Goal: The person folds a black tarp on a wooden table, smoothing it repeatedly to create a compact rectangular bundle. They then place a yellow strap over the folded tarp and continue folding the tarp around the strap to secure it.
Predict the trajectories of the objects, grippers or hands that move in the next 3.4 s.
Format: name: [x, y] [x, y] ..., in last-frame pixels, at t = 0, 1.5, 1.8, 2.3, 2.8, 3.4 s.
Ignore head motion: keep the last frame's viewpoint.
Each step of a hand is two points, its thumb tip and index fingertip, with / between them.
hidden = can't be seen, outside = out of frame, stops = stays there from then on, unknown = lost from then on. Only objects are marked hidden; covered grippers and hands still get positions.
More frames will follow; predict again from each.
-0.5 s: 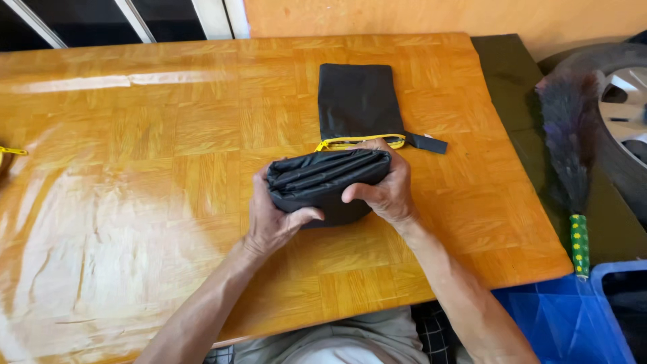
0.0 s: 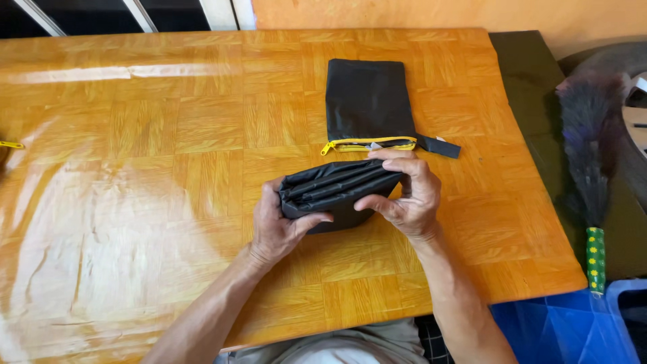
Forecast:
folded black tarp: [339, 193] [331, 186] [337, 186] [328, 190] [318, 190] [276, 157]
left hand: [323, 215]/[290, 181] [315, 207]/[288, 171] [312, 204]/[290, 177] [304, 178]/[281, 164] [302, 171]/[279, 161] [253, 177]/[247, 162]
right hand: [354, 204]/[385, 167] [270, 213]/[296, 203] [261, 201]/[273, 194] [243, 147]/[269, 149] [300, 124]/[328, 141] [253, 198]/[286, 137]

